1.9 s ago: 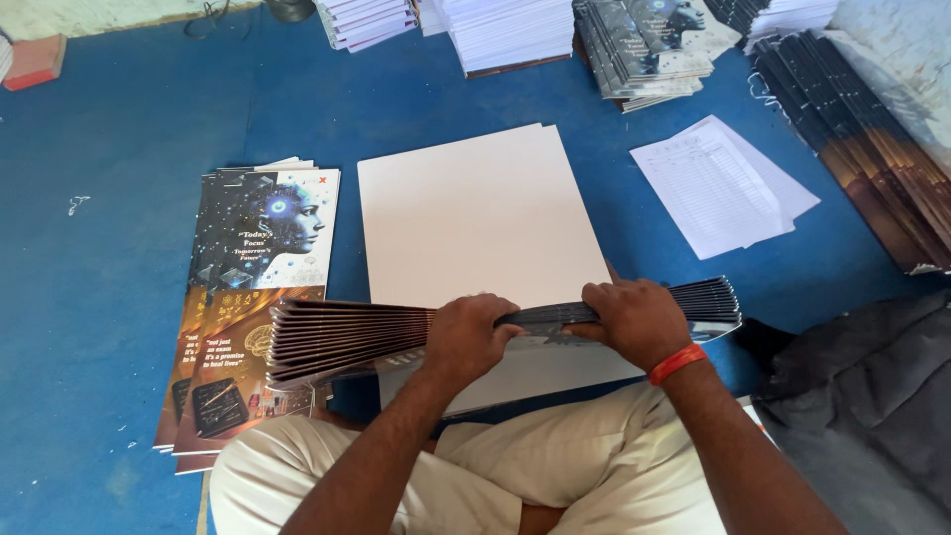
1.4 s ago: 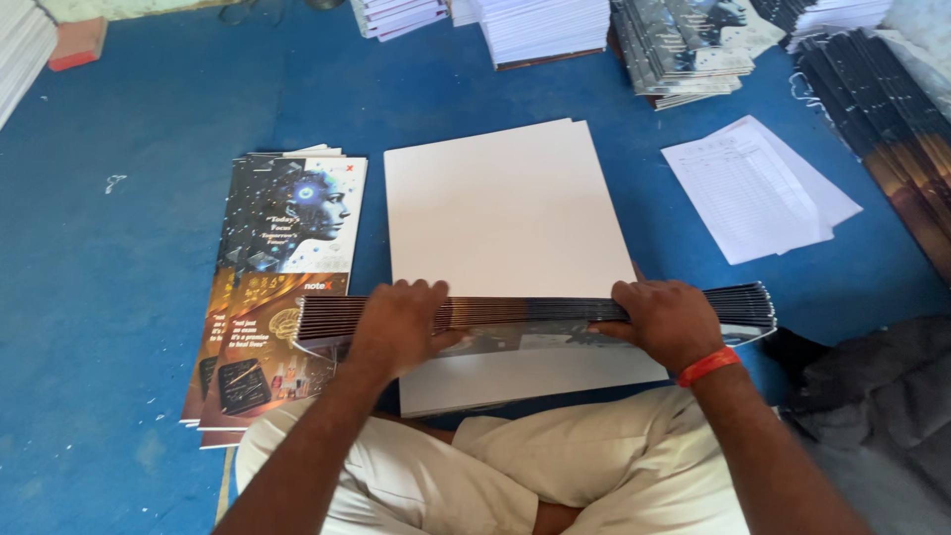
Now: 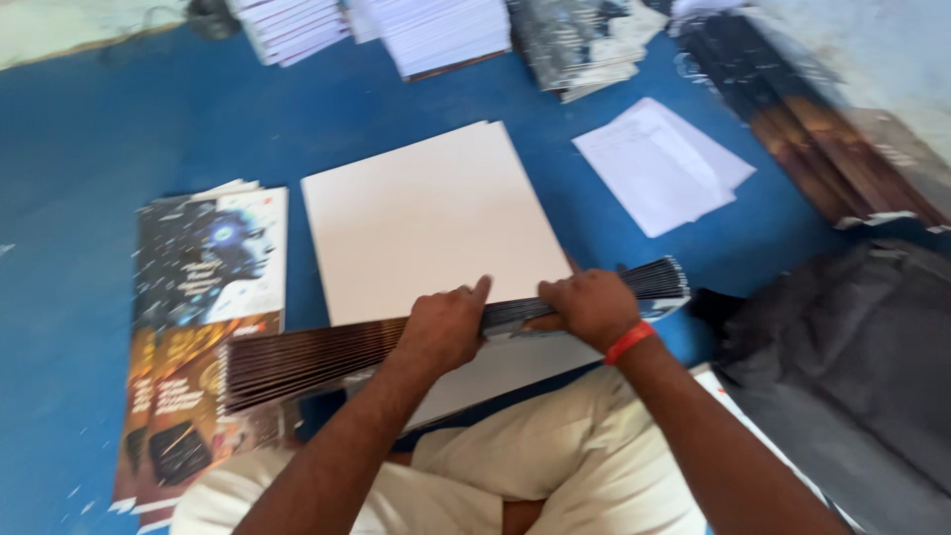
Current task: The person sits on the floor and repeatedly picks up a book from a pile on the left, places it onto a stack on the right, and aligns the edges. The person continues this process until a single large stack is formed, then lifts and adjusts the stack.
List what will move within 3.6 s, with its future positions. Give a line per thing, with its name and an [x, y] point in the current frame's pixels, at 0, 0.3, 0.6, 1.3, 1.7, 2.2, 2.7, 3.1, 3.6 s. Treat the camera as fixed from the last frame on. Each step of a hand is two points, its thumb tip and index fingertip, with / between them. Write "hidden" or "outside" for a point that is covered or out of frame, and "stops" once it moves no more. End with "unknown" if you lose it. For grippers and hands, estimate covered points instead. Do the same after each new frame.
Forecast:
bundle of long noteX notebooks: [468, 331] [470, 336] [468, 319] [332, 176] [384, 290] [438, 341] [445, 316] [504, 246] [722, 107]
left hand: [477, 340]/[473, 295] [480, 340]/[471, 333] [482, 326]/[462, 320] [255, 177]/[242, 158] [318, 269]/[328, 258] [391, 339]/[398, 333] [385, 330]/[395, 320] [421, 261]/[417, 244] [616, 101]/[595, 81]
right hand: [527, 323]/[554, 301] [527, 332]/[554, 301] [601, 295]/[636, 258] [601, 326]/[568, 309] [553, 373]/[540, 348] [568, 400]/[561, 377] [580, 381]/[578, 340] [649, 333]/[644, 304] [862, 241]/[860, 215]

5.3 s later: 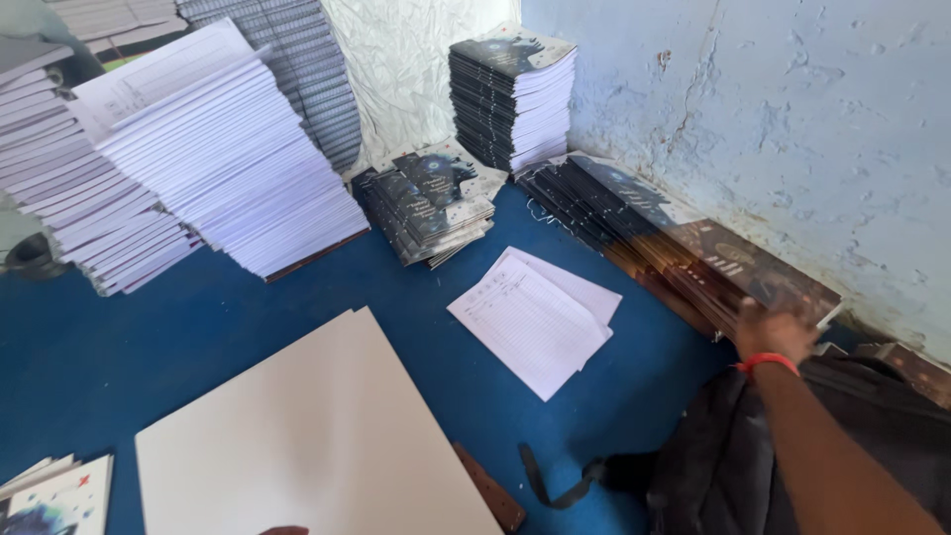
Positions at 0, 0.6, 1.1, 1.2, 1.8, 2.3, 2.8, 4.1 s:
bundle of long noteX notebooks: [687, 242] [594, 269] hidden hidden hidden hidden hidden hidden
long blue and brown noteX notebook: [59, 502] [59, 502] [59, 502] [59, 502] [59, 502] outside outside [301, 503]
left hand: [294, 521]/[301, 515] outside outside outside outside outside outside outside
right hand: [749, 297]/[786, 290] [489, 452]/[490, 435] outside/[444, 522] outside/[455, 530] outside outside outside outside

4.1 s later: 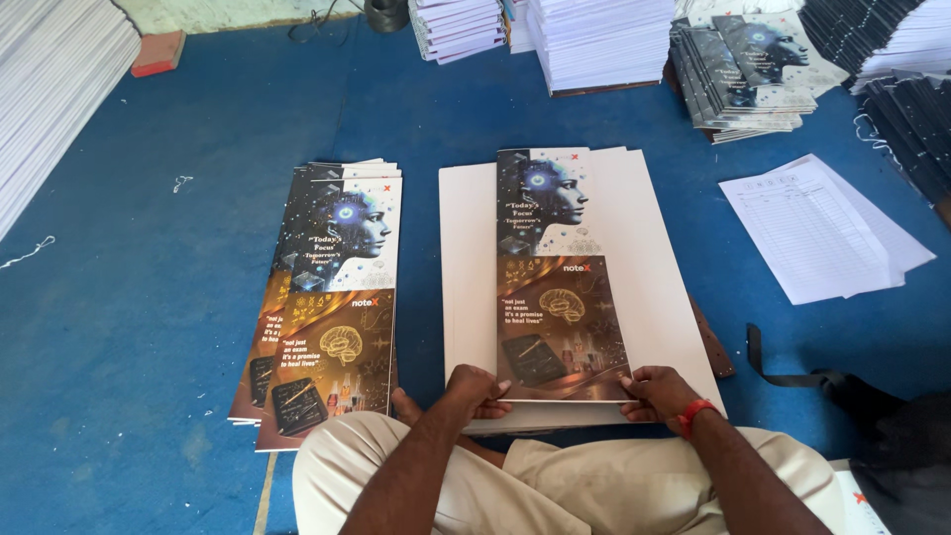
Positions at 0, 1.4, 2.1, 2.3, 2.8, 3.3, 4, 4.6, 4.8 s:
long blue and brown noteX notebook: [342, 294] [342, 294] [341, 294] [339, 278] [429, 184] [557, 279] [554, 259] stops
left hand: [507, 384]/[501, 384] [345, 344]/[337, 334] [325, 390]/[267, 378] [293, 357]/[270, 344] [377, 269]/[365, 261] [507, 353]/[503, 348] [520, 370]/[500, 334] [512, 371]/[499, 344] [514, 377]/[501, 346]
right hand: [624, 379]/[627, 387] [636, 394]/[638, 383] [636, 390]/[636, 380] [636, 393]/[635, 380] [632, 392]/[633, 380] [625, 378]/[621, 371] [590, 392]/[601, 325] [595, 408]/[597, 326] [599, 407]/[600, 327]

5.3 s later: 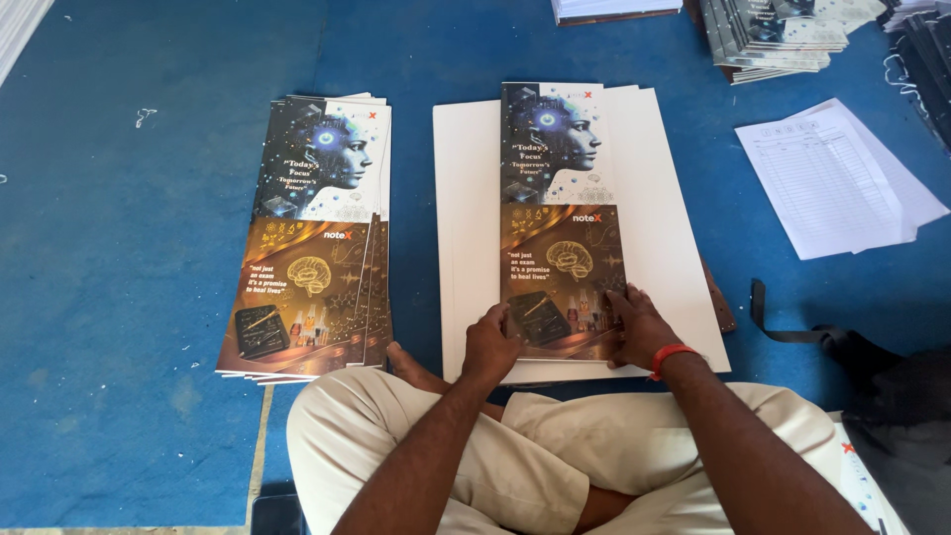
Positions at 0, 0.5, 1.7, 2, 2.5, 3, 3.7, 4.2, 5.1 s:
long blue and brown noteX notebook: [311, 224] [311, 224] [311, 224] [311, 224] [308, 224] [290, 131] [560, 165] [555, 209] [557, 209]
left hand: [517, 337]/[506, 304] [515, 331]/[504, 307] [416, 272]/[401, 245] [309, 310]/[272, 296] [276, 347]/[222, 337] [221, 251]/[213, 238] [477, 284]/[472, 269] [497, 331]/[494, 311] [505, 344]/[501, 339]
right hand: [610, 369]/[608, 289] [613, 370]/[608, 290] [616, 367]/[607, 287] [600, 339]/[618, 282] [609, 330]/[621, 283] [618, 322]/[624, 285] [634, 303]/[632, 284] [613, 317]/[628, 290] [612, 329]/[622, 293]

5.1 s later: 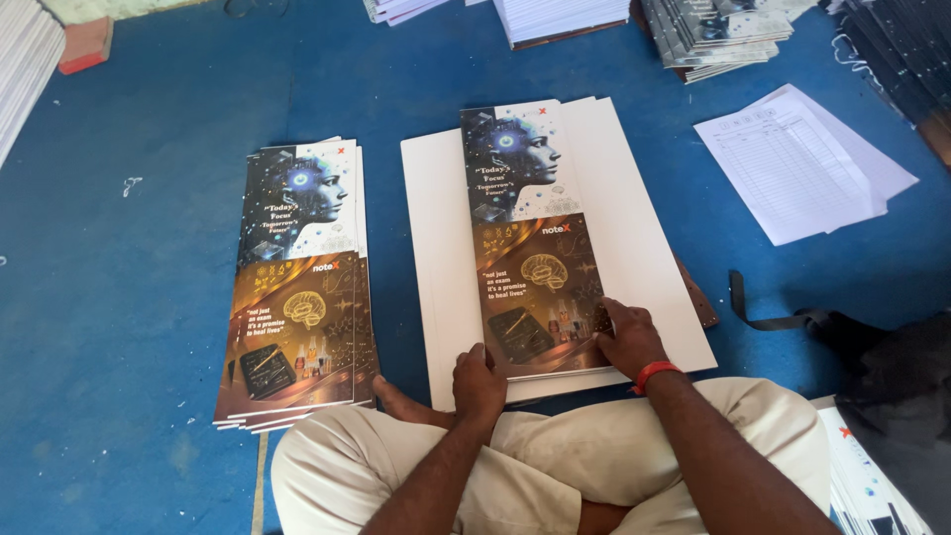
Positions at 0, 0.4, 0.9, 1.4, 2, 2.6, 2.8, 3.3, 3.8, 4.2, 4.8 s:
long blue and brown noteX notebook: [294, 263] [294, 263] [294, 263] [291, 263] [306, 264] [298, 146] [367, 115] [534, 194] [536, 230] stops
left hand: [494, 365]/[490, 360] [477, 334]/[463, 319] [316, 336]/[295, 321] [294, 391]/[232, 378] [292, 389]/[239, 382] [260, 275]/[248, 257] [320, 263]/[307, 264] [481, 319]/[469, 299] [502, 348]/[493, 326] [507, 350]/[499, 329] [512, 370]/[477, 347]
right hand: [599, 337]/[604, 301] [604, 336]/[610, 297] [610, 337]/[613, 300] [610, 337]/[611, 299] [611, 341]/[611, 303] [605, 342]/[606, 307] [603, 340]/[607, 308] [615, 313]/[620, 295] [607, 313]/[619, 297] [600, 331]/[615, 295] [606, 336]/[614, 295]

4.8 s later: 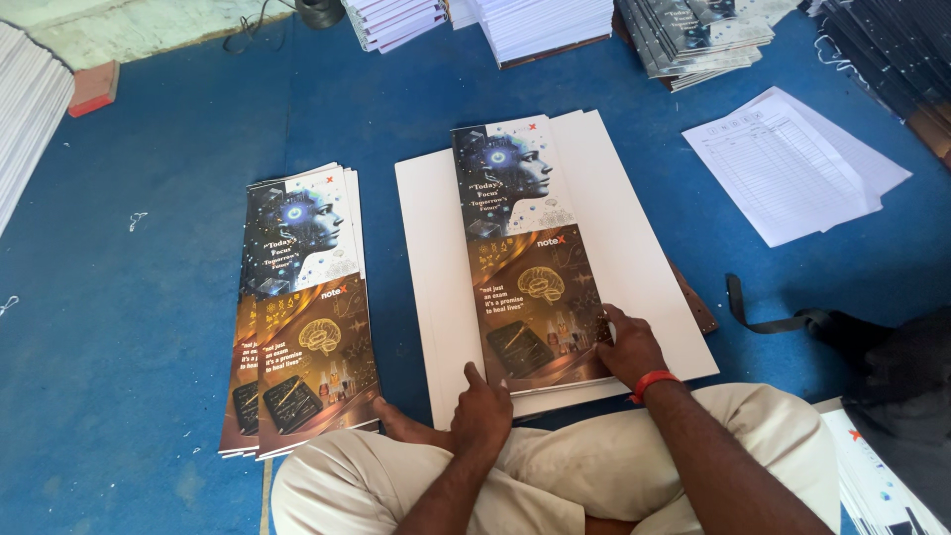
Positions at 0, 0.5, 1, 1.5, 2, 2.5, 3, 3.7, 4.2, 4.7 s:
long blue and brown noteX notebook: [309, 291] [309, 291] [309, 291] [309, 282] [296, 252] [374, 160] [509, 228] [529, 241] stops
left hand: [505, 384]/[469, 363] [406, 338]/[380, 310] [303, 394]/[272, 383] [310, 406]/[257, 403] [267, 342]/[254, 331] [341, 299]/[322, 279] [472, 332]/[460, 316] [500, 367]/[481, 341] [505, 364]/[481, 334] [504, 360]/[475, 335]
right hand: [598, 346]/[604, 305] [595, 353]/[596, 313] [595, 347]/[597, 314] [591, 340]/[594, 313] [591, 344]/[594, 318] [593, 342]/[592, 317] [605, 316]/[603, 307] [598, 328]/[601, 314] stops

